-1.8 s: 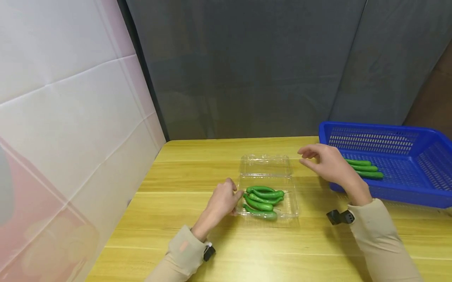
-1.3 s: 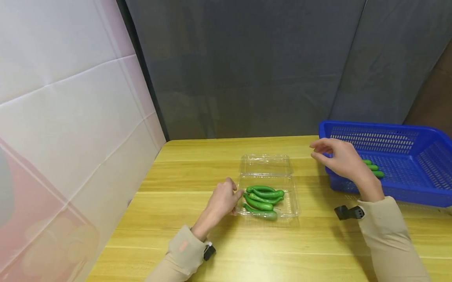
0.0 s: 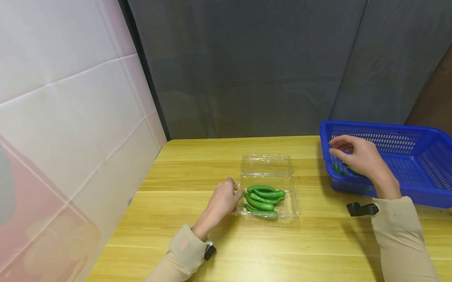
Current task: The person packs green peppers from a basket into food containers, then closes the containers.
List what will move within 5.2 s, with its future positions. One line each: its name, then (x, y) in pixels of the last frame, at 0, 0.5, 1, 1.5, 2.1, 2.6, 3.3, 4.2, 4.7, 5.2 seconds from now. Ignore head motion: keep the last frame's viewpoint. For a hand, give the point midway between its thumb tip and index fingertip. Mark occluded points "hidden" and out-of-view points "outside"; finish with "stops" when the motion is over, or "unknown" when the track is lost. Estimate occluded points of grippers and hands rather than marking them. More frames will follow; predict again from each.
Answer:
right hand: (318, 148) (322, 148) (324, 150) (326, 152) (330, 156) (333, 160) (332, 169) unknown

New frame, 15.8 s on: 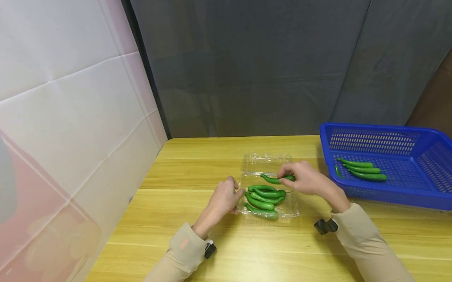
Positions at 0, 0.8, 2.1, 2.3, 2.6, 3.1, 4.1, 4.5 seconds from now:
green pepper: (276, 181) (272, 187) (268, 189) stops
right hand: (269, 180) (265, 186) (261, 188) stops

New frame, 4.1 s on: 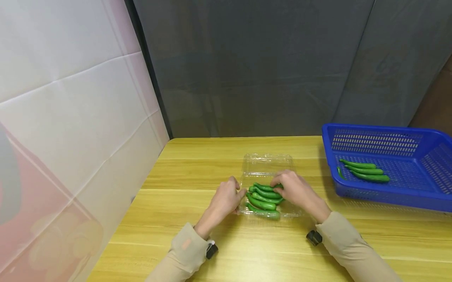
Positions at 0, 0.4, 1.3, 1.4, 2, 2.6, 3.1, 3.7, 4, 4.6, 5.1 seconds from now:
right hand: (262, 189) (263, 189) (263, 188) (263, 187) (265, 179) (269, 172) (276, 164) (287, 155) (291, 152) (302, 147) (311, 145)

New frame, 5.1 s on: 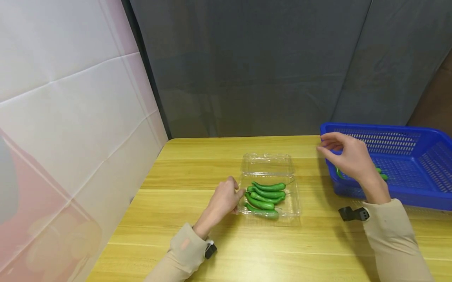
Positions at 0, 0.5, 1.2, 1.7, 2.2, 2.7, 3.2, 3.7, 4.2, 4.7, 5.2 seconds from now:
right hand: (309, 144) (315, 143) (324, 146) (327, 149) (327, 154) (330, 162) (332, 167) (334, 173) (334, 177) stops

